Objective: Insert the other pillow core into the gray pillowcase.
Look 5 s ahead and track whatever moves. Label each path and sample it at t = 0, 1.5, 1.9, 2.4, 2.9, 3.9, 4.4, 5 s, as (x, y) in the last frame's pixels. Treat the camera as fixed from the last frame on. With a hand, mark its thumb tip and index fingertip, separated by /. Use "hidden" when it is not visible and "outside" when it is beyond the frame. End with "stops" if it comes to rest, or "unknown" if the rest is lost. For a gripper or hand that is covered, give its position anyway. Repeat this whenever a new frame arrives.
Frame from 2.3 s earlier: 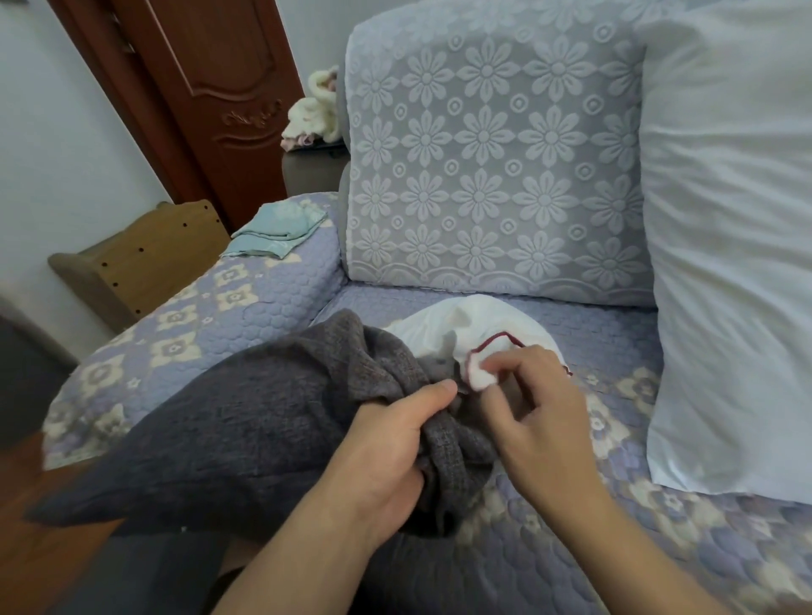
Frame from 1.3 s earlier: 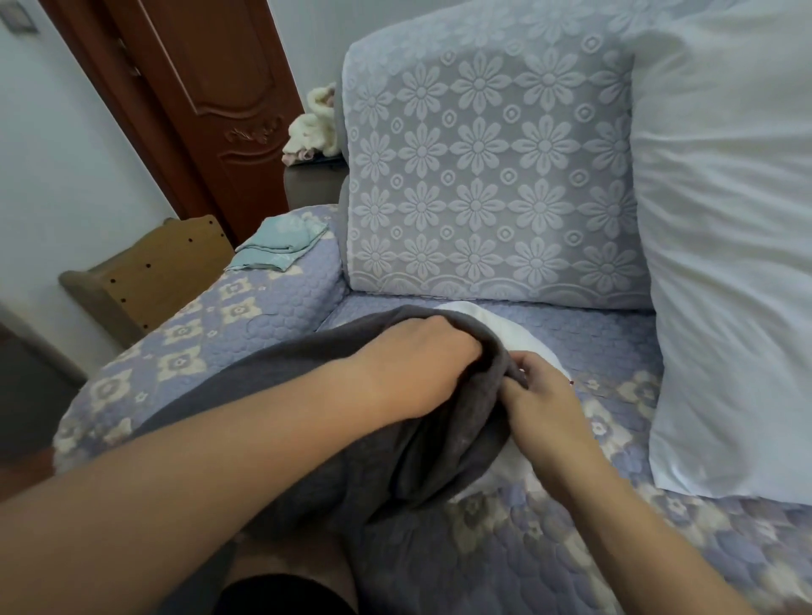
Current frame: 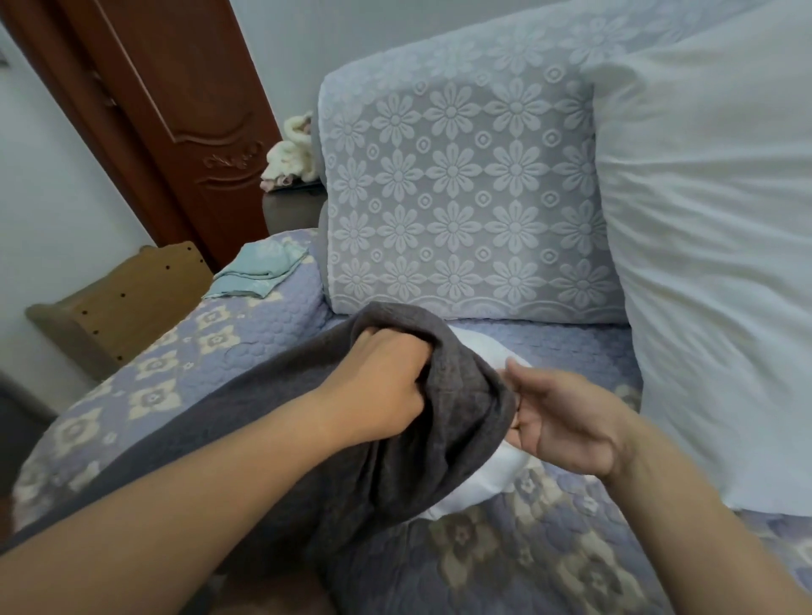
gray zippered pillowcase: (343, 463) (397, 487) (456, 400) (336, 201) (315, 326) (324, 201) (423, 378) (423, 382)
small white pillow core with red piping: (488, 476) (528, 292) (534, 281) (549, 252) (475, 353) (398, 276) (451, 473) (422, 459)
left hand: (416, 379)/(423, 381) (414, 383)/(425, 375) (385, 246)/(375, 247) outside (282, 167)/(263, 121) (300, 298)/(303, 282) (361, 440)/(369, 419) (444, 538)/(453, 491)
right hand: (495, 367)/(460, 386) (547, 297)/(539, 342) (658, 163)/(656, 200) outside (398, 17)/(428, 109) outside (593, 468)/(602, 470) (544, 433)/(546, 366)

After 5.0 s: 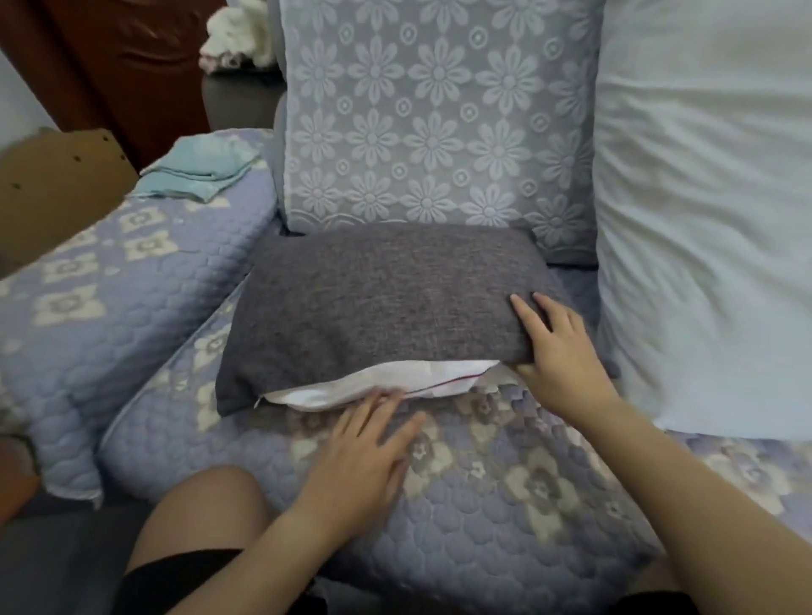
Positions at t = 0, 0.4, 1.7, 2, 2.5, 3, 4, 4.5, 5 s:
gray zippered pillowcase: (393, 304) (401, 261) (459, 296) (406, 302) (406, 313) (404, 327) (399, 278) (369, 106) (356, 139)
small white pillow core with red piping: (387, 380) (412, 317) (429, 253) (437, 301) (431, 305) (469, 247) (404, 160) outside (420, 251)
left hand: (404, 454)/(416, 411) (410, 329)/(400, 299) (411, 353)/(412, 317) (355, 338)/(346, 320) (325, 292)/(313, 303) (326, 257)/(315, 271) (194, 157)/(196, 201) outside/(112, 16) outside
right hand: (509, 361)/(520, 296) (570, 343)/(572, 335) (719, 197)/(706, 172) (578, 199)/(568, 202) (571, 282)/(556, 283) (648, 250)/(657, 227) (625, 91)/(622, 124) outside outside

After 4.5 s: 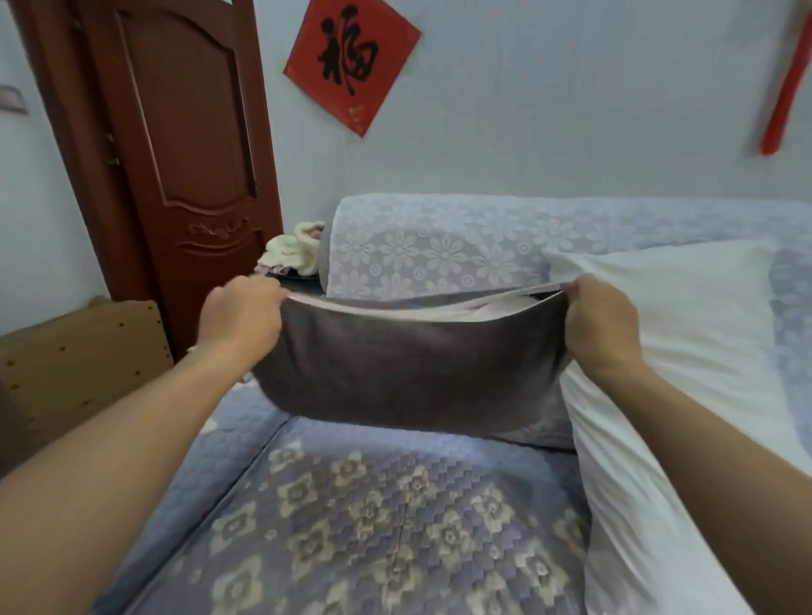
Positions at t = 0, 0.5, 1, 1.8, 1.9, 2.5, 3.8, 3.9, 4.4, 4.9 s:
gray zippered pillowcase: (416, 365) (411, 391) (413, 494) (402, 500) (392, 504) (379, 511) (378, 512) (374, 511) (375, 511) (375, 523)
small white pillow core with red piping: (438, 311) (442, 453) (446, 579) (427, 578) (407, 583) (407, 587) (414, 585) (410, 585) (426, 581) outside
left hand: (268, 290)/(267, 309) (236, 258)/(229, 286) outside/(303, 611) outside/(260, 586) outside/(253, 591) (242, 613)/outside (255, 611)/outside (264, 613)/outside (250, 607)/outside (258, 610)/outside
right hand: (581, 284)/(579, 298) (595, 245)/(590, 265) (580, 593)/(583, 592) (396, 612)/(417, 578) outside outside outside outside (306, 608)/outside (409, 605)/outside

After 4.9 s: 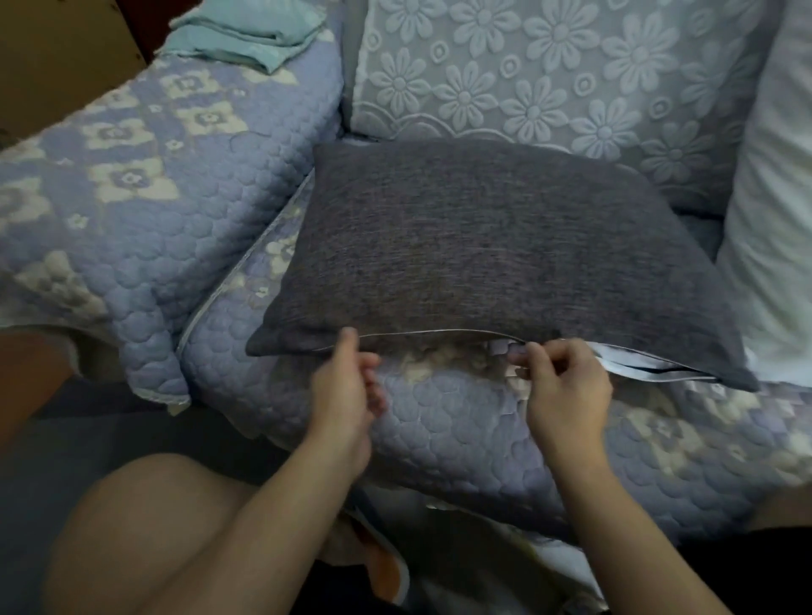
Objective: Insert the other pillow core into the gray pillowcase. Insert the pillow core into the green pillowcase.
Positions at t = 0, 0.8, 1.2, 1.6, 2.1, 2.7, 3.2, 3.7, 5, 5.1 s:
gray zippered pillowcase: (501, 254) (475, 249) (475, 250) (487, 259) (589, 264) (542, 294) (568, 232) outside hidden hidden
left hand: (356, 331)/(381, 356) (493, 304)/(504, 328) (478, 308)/(490, 327) (480, 347)/(491, 360) (455, 319)/(471, 346) (527, 231)/(513, 213) (442, 195)/(368, 235) (734, 107)/(603, 146) outside outside
right hand: (536, 341)/(533, 361) (630, 345)/(633, 368) (778, 392)/(775, 413) (716, 392)/(669, 408) (737, 357)/(701, 364) (585, 239)/(600, 227) (715, 260)/(700, 334) outside outside outside

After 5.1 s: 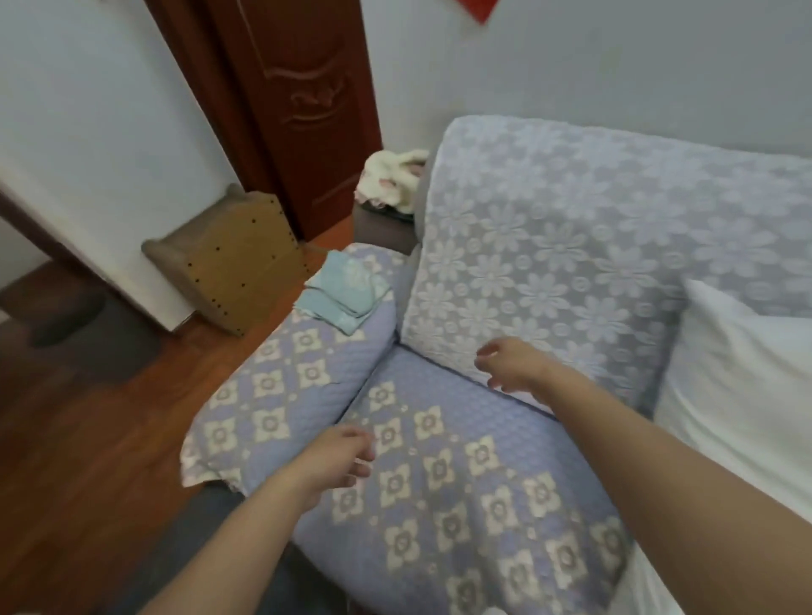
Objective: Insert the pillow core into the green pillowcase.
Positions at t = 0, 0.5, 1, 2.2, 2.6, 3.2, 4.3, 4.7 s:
green pillowcase: (343, 292) (343, 292) (335, 283) (572, 578) (688, 601) (609, 529) (449, 507) (449, 521)
large white pillow core: (742, 425) (742, 425) (742, 425) (742, 425) (742, 425) (742, 425) (795, 503) (761, 513)
left hand: (370, 437)/(375, 445) (336, 334)/(336, 333) (346, 300)/(345, 301) (559, 469)/(589, 469) (538, 466)/(564, 478) (391, 516)/(398, 446) (414, 476)/(430, 472) (410, 485)/(423, 470)
right hand: (480, 361)/(483, 367) (387, 335)/(395, 342) (397, 345)/(394, 350) (713, 545)/(672, 532) outside outside/(720, 400) (762, 387)/(804, 322) (713, 390)/(719, 379)

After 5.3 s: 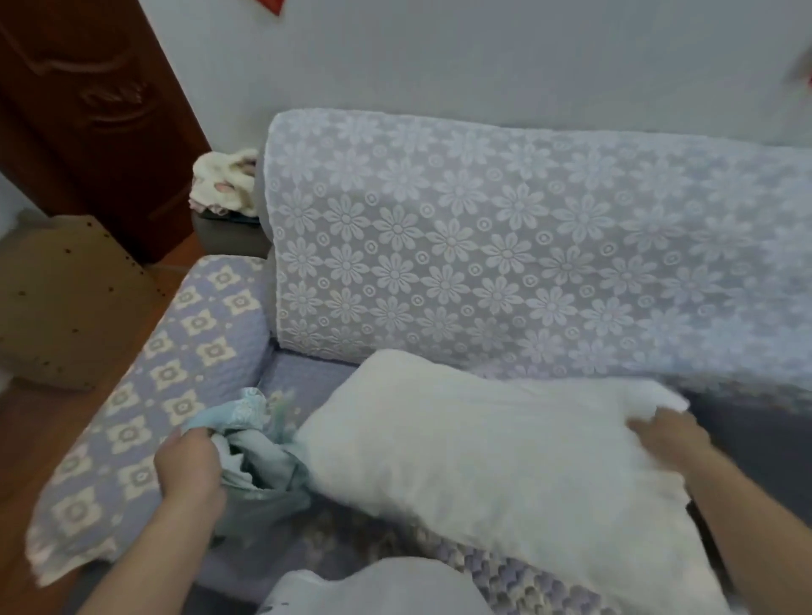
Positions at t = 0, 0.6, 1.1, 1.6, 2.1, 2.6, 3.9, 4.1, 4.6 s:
green pillowcase: (254, 463) (289, 482) (290, 478) (301, 474) (298, 469) (326, 340) (410, 528) (411, 526) (423, 497)
large white pillow core: (514, 463) (513, 471) (469, 481) stops
left hand: (209, 432)/(208, 423) (243, 468)/(242, 463) (267, 455)/(274, 453) (298, 451)/(304, 448) (279, 424)/(304, 410) (203, 288)/(237, 283) (248, 585)/(244, 573) (242, 593)/(240, 570) (400, 513)/(420, 489)
right hand: (639, 424)/(661, 414) (392, 420)/(399, 395) (400, 462)/(409, 445) (474, 490)/(475, 474) (429, 516)/(430, 505) (453, 187)/(429, 131) outside/(570, 598) (550, 579)/(544, 558) (549, 532)/(531, 480)

